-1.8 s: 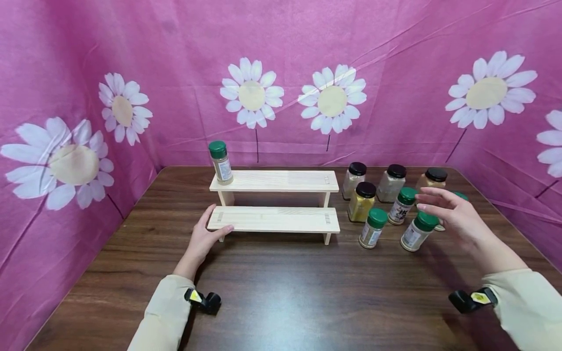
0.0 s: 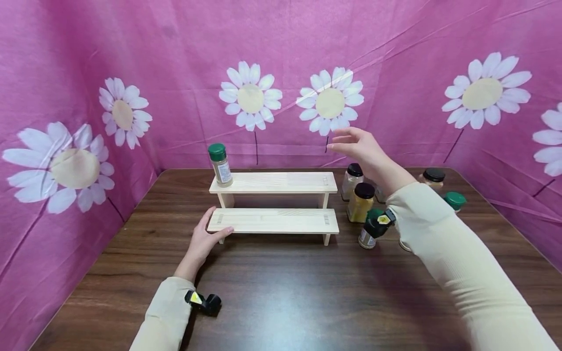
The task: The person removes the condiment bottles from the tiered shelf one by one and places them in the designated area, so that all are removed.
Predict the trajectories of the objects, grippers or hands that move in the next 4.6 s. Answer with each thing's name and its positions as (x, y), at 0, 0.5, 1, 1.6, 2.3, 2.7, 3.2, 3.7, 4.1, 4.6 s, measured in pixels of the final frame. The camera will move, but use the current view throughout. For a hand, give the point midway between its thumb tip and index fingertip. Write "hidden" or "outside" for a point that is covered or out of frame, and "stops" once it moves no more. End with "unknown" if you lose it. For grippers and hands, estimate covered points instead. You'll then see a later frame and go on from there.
green-capped spice bottle with beige powder: (220, 166) (220, 166) (220, 166) (220, 166) (220, 166) (220, 166) (220, 165) (221, 167) (224, 167) (237, 162)
right hand: (337, 138) (301, 137) (273, 147) (247, 160) (233, 163) (227, 164) (220, 165) (221, 166) (224, 164) (238, 160)

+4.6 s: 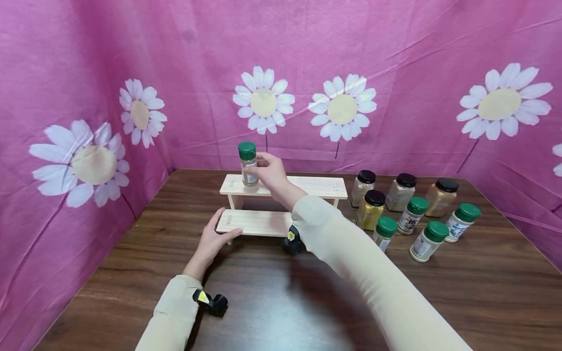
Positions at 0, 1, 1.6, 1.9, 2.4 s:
green-capped spice bottle with beige powder: (249, 164) (290, 161) (328, 157) (346, 158) (381, 155)
right hand: (250, 163) (294, 159) (332, 156) (350, 156) (384, 152)

